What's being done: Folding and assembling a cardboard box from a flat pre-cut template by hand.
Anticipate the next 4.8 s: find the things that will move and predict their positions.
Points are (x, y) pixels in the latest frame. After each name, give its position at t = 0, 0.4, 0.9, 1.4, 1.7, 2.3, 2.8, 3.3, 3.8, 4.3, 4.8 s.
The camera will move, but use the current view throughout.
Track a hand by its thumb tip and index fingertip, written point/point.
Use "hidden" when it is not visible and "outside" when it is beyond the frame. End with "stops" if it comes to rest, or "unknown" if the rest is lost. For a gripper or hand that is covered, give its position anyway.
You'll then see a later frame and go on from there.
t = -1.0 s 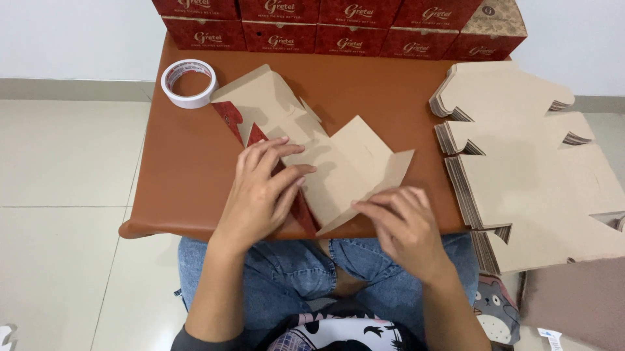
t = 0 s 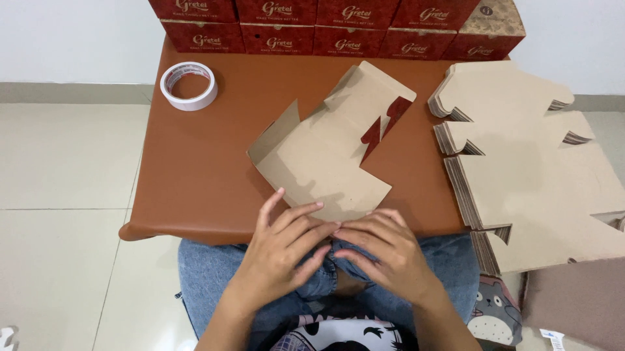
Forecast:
red and brown cardboard box: (327, 154) (328, 162) (325, 157) (332, 150) (330, 150) (333, 145) (335, 146) (336, 141) (336, 140) (327, 146) (321, 147)
left hand: (329, 249)/(335, 223) (300, 249)/(310, 250) (301, 247)/(308, 240) (316, 225)/(313, 217) (312, 213)/(311, 211) (332, 205)/(337, 184) (316, 203)/(321, 186) (318, 205)/(326, 190) (320, 206)/(327, 194) (341, 230)/(336, 206) (360, 250)/(361, 219)
right hand: (337, 258)/(336, 235) (356, 239)/(346, 205) (358, 206)/(352, 194) (345, 199)/(338, 191) (347, 195)/(340, 192) (347, 191)/(337, 193) (387, 166)/(386, 153) (369, 175)/(365, 173) (353, 189)/(341, 191) (372, 195)/(358, 193) (364, 228)/(361, 217)

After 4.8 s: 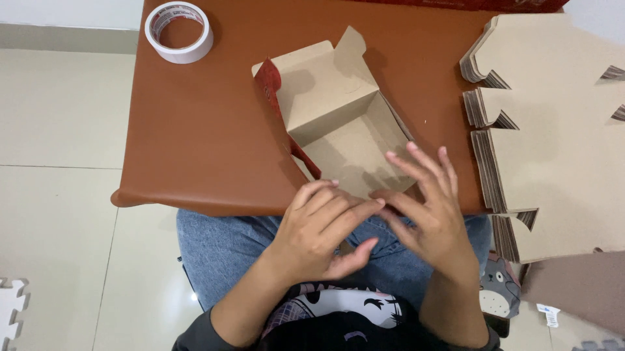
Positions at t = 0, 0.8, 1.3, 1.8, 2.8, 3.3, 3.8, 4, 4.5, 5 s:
red and brown cardboard box: (334, 117) (343, 112) (335, 117) (341, 119) (370, 116) (372, 110) (381, 137) stops
left hand: (373, 236)/(377, 203) (289, 162)/(295, 159) (320, 163)/(323, 161) (350, 175)/(358, 168) (303, 145)/(340, 123) (315, 56)/(299, 43) (351, 128)/(351, 86) (339, 153)/(350, 93) (319, 162)/(355, 100) (346, 176)/(353, 150)
right hand: (376, 210)/(374, 199) (377, 178)/(376, 179) (373, 174)/(374, 175) (377, 176)/(372, 176) (358, 195)/(345, 187) (452, 65)/(434, 54) (457, 114)/(436, 84) (445, 148)/(442, 97) (436, 170)/(432, 118) (423, 181)/(431, 153)

